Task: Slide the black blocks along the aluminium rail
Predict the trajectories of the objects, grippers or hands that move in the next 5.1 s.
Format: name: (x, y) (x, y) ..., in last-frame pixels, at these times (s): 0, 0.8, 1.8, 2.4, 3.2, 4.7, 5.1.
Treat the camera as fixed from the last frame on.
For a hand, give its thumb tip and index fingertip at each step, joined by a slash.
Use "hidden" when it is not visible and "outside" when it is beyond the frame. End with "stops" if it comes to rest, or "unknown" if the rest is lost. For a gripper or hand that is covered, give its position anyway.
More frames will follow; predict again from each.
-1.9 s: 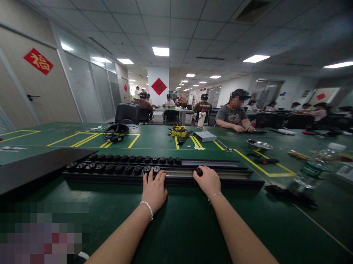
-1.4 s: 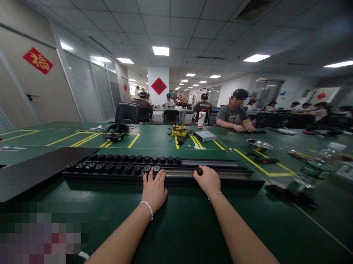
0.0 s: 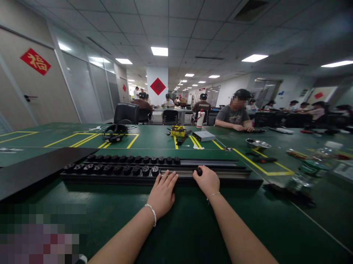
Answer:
left hand: (172, 193)/(179, 176) (191, 190)/(189, 174) (196, 184)/(195, 173) stops

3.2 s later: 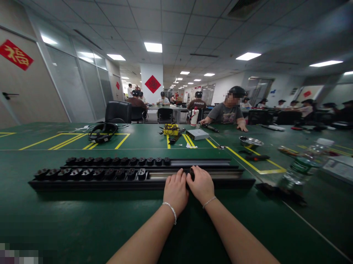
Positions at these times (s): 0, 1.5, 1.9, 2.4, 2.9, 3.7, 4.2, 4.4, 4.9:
right hand: (190, 174)/(191, 168) (191, 174)/(192, 168) (192, 174)/(192, 168) (192, 174)/(193, 168) (192, 174)/(192, 168) (193, 174)/(194, 168) (194, 174)/(196, 169) (195, 175)/(197, 171) (204, 185)/(201, 175)

